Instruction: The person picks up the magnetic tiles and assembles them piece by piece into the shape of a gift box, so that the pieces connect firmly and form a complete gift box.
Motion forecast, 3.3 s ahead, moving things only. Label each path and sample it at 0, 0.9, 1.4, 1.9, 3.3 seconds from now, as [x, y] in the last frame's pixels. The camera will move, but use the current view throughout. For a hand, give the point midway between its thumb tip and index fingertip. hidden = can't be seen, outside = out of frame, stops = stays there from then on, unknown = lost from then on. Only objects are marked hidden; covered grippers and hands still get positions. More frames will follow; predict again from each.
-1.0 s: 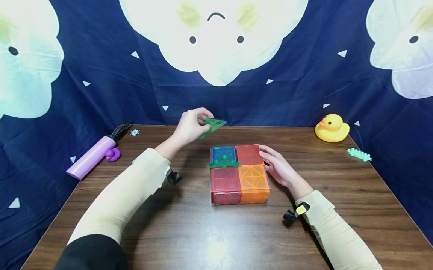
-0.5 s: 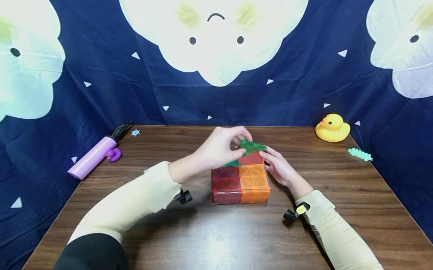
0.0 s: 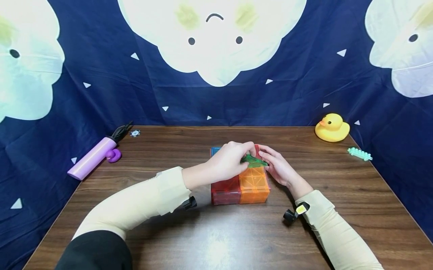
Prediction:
left hand: [246, 160] [244, 160] [246, 161] [247, 162] [201, 180]
right hand: [252, 150] [251, 150] [252, 150] [252, 150] [257, 180]

